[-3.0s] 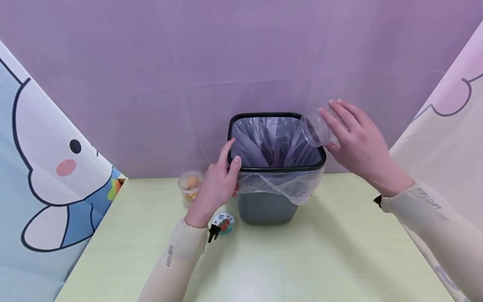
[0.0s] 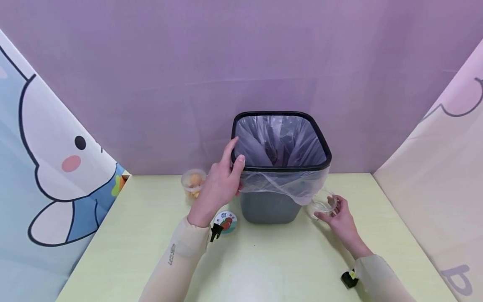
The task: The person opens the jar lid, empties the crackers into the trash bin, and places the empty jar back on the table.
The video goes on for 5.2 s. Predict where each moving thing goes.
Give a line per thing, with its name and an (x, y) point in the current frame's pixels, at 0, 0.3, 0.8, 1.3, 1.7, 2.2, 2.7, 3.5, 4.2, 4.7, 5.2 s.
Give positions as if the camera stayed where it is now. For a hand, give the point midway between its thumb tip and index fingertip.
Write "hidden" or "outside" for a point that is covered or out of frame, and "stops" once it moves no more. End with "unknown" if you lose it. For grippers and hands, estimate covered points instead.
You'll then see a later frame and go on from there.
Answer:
clear plastic jar of crackers: (194, 186) (194, 186) (194, 186) (194, 186) (194, 186) (197, 191) (199, 190) (203, 193) (225, 219) (244, 233) (262, 239)
translucent plastic jar lid: (194, 179) (194, 179) (194, 179) (194, 179) (194, 179) (193, 180) (195, 180) (197, 184) (216, 208) (238, 223) (259, 231)
left hand: (239, 147) (239, 147) (237, 149) (213, 161) (198, 172) (189, 179) (191, 182) (193, 186) (211, 211) (235, 226) (255, 235)
right hand: (325, 204) (326, 205) (328, 212) (329, 218) (328, 222) (317, 229) (307, 234) (301, 234) (288, 235) (274, 239) (266, 244)

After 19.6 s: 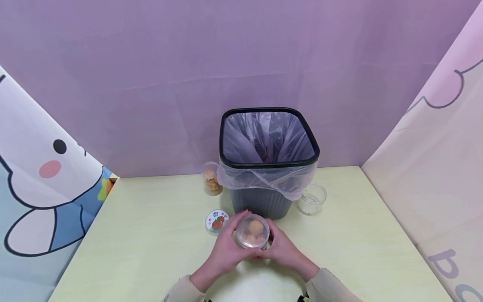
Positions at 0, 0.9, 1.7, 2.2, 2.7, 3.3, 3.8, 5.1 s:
translucent plastic jar lid: (252, 232) (252, 232) (252, 231) (252, 231) (251, 230) (245, 226) (220, 216) (192, 219)
left hand: (254, 231) (250, 229) (251, 231) (252, 231) (252, 230) (245, 226) (220, 215) (189, 216)

